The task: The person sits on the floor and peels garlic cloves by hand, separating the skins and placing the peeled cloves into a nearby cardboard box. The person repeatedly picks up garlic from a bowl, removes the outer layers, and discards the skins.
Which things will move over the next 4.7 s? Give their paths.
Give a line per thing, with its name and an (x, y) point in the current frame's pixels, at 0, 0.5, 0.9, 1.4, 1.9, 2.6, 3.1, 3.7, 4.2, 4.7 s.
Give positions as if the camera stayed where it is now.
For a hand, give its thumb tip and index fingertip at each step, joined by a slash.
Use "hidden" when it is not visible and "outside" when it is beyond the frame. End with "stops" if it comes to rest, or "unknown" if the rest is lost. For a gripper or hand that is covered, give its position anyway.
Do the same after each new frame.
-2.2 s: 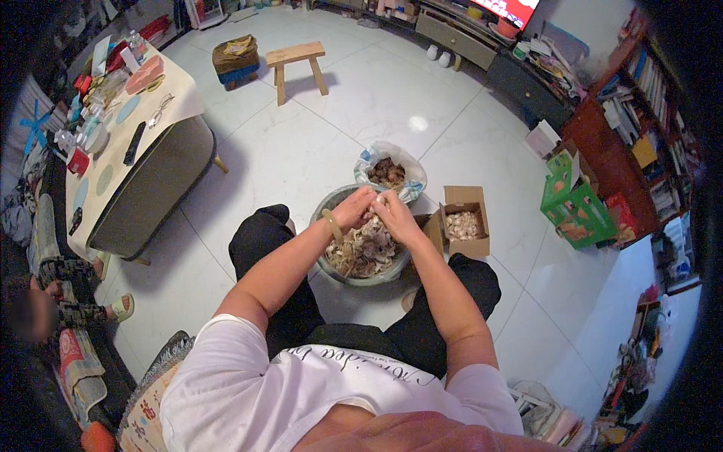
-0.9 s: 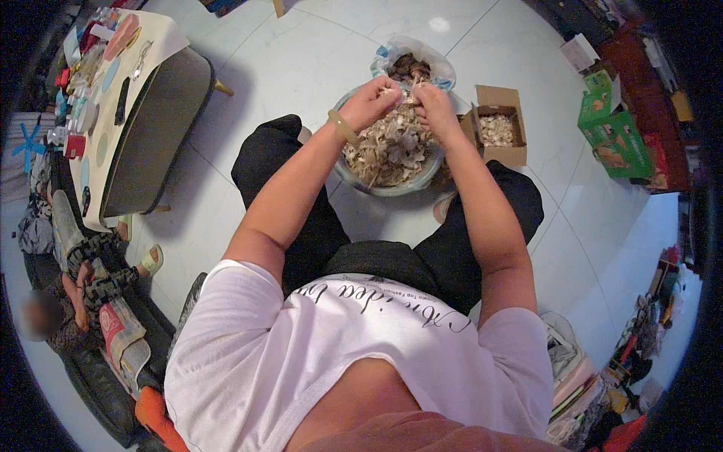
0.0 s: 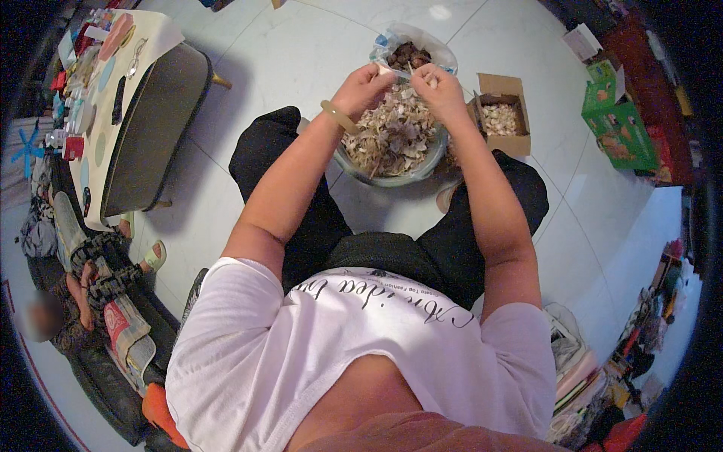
partly peeled garlic bulb: (429, 81) (406, 86) (402, 84) (419, 82) (422, 80) (411, 85) (407, 96) (418, 89) (420, 90) hidden
left hand: (391, 76)/(393, 81) (392, 75)/(394, 84) (390, 74)/(381, 79) (362, 54)/(382, 56) (372, 75)/(378, 71) (365, 59)/(395, 70) (391, 78)/(407, 74) (399, 87)/(407, 88) (377, 72)/(382, 68) (375, 83)/(380, 86)
right hand: (411, 82)/(413, 81) (396, 91)/(402, 89) (396, 89)/(405, 88) (407, 83)/(407, 85) (408, 83)/(412, 83) (399, 88)/(405, 84) (399, 99)/(403, 95) (409, 83)/(411, 82) (412, 92)/(415, 89) (401, 129)/(404, 123)

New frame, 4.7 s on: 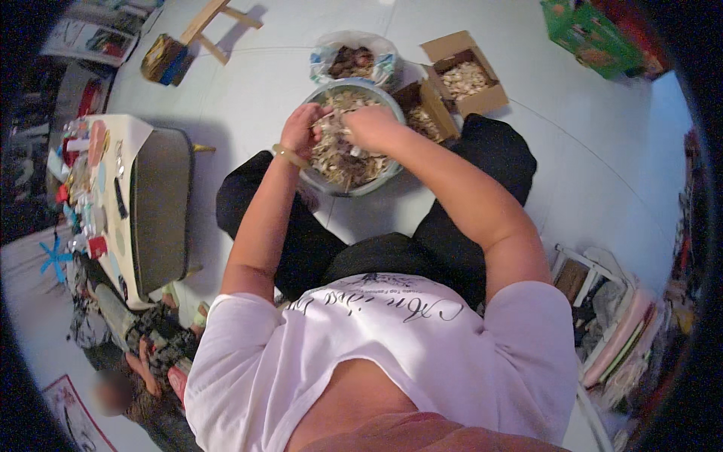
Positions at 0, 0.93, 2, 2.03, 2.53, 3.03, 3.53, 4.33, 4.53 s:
left hand: (312, 105)/(319, 105) (417, 14)/(405, 18) (321, 102)/(324, 97) (318, 101)/(322, 96) (319, 101)/(325, 100) (315, 98)/(322, 93) (329, 106)/(327, 94) stops
right hand: (352, 136)/(355, 129) (358, 130)/(354, 120) (325, 112)/(320, 94) (323, 111)/(316, 92) (328, 107)/(335, 97) (325, 100)/(334, 95) (325, 98)/(330, 99) (329, 92)/(337, 94) (335, 90)/(338, 97)

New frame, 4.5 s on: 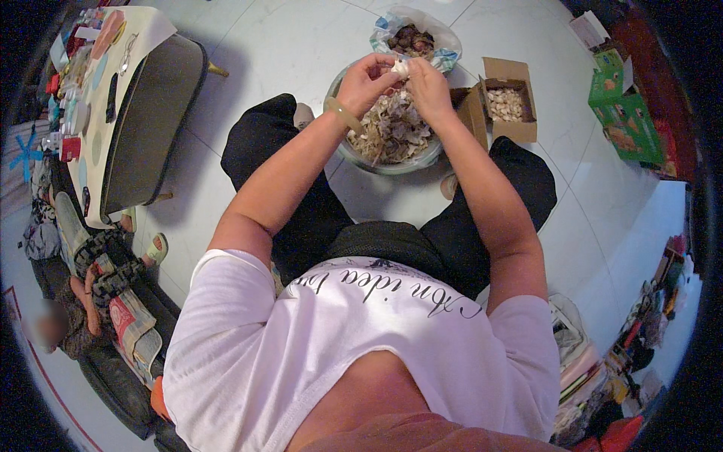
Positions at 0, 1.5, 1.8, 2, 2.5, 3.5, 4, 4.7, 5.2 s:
right hand: (410, 64)/(406, 71) (404, 69)/(403, 74) (398, 78)/(403, 70) (400, 75)/(403, 67) (404, 68)/(403, 69) stops

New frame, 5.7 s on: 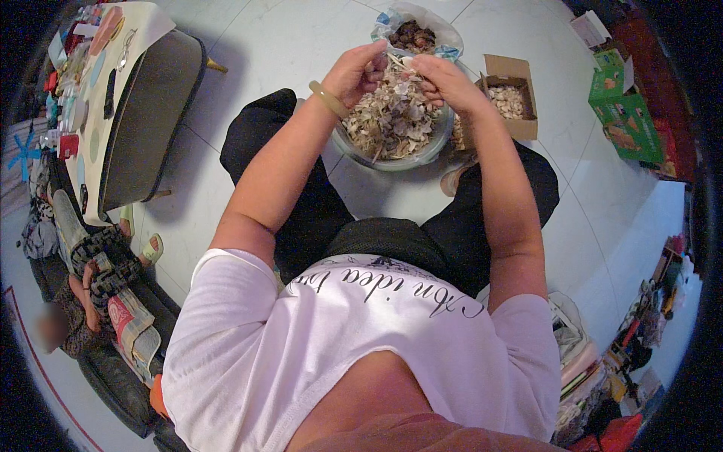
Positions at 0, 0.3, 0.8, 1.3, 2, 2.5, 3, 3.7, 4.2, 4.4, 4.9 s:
small white garlic bulb: (407, 63) (407, 73) (411, 71) (408, 91) (412, 89) (418, 73) (399, 59) (401, 67) hidden hidden hidden
left hand: (382, 46)/(383, 62) (407, 71)/(401, 85) (405, 70)/(404, 81) (401, 93)/(399, 110) (405, 95)/(405, 114) (378, 48)/(387, 67) (388, 47)/(401, 55) (404, 65)/(400, 66) (357, 47)/(364, 51) (399, 30)/(417, 41) outside
right hand: (415, 63)/(412, 76) (409, 78)/(405, 88) (408, 76)/(406, 80) (403, 98)/(406, 114) (409, 96)/(408, 113) (420, 62)/(408, 80) (402, 67)/(402, 72) (402, 75)/(406, 75) (383, 109)/(391, 109) (391, 127)/(392, 124) (414, 61)/(411, 69)

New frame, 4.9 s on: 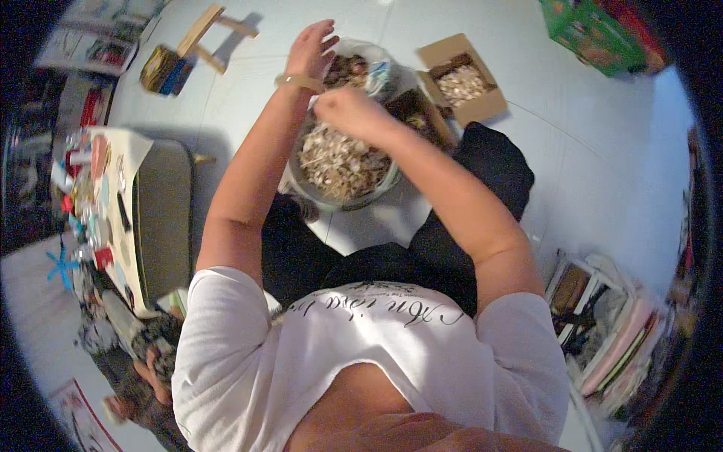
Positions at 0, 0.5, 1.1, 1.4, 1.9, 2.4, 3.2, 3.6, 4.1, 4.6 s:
white garlic clove: (315, 102) (326, 112) (410, 87) hidden hidden hidden hidden hidden hidden hidden
unpeeled garlic with dry stalk and husks: hidden hidden hidden hidden hidden hidden hidden (354, 90) (331, 68) (337, 132)
left hand: (323, 22)/(329, 20) (331, 121)/(326, 115) (295, 91)/(300, 96) (268, 80)/(281, 82) (240, 99)/(253, 104) (234, 93)/(250, 100) (241, 98)/(259, 106) (244, 102)/(261, 109) (266, 94)/(280, 100) (324, 96)/(333, 84)
right hand: (320, 110)/(325, 115) (336, 75)/(306, 93) (412, 74)/(403, 77) (443, 84)/(441, 88) (343, 85)/(345, 84) (341, 96)/(341, 81) (350, 101)/(353, 92) (354, 93)/(347, 77) (340, 79)/(326, 56) (345, 158)/(320, 120)

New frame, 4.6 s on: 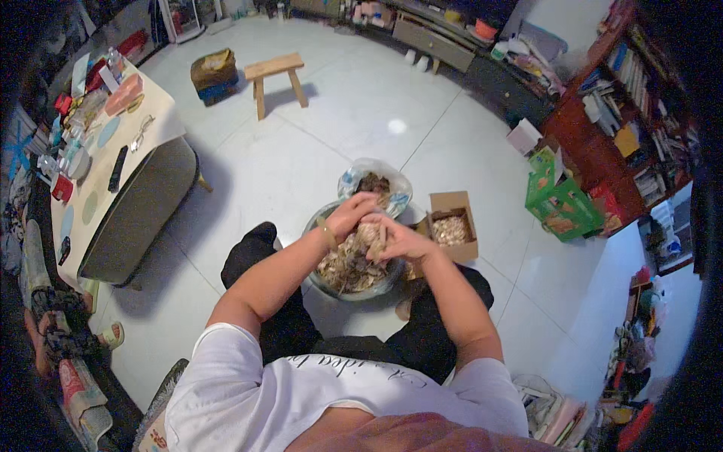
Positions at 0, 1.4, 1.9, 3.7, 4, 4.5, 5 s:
unpeeled garlic with dry stalk and husks: (372, 235) (386, 202) (375, 210) (373, 201) stops
left hand: (372, 202)/(377, 195) (362, 192)/(362, 197) (381, 213)/(376, 198) (365, 198)/(363, 188) (372, 200)/(369, 192) (366, 196)/(367, 192) (360, 193)/(356, 186)
right hand: (377, 257)/(365, 220) (397, 192)/(388, 196) (379, 204)/(372, 207) (388, 197)/(388, 198) (386, 199)/(382, 195) (385, 200)/(380, 197) (389, 198)/(387, 194)

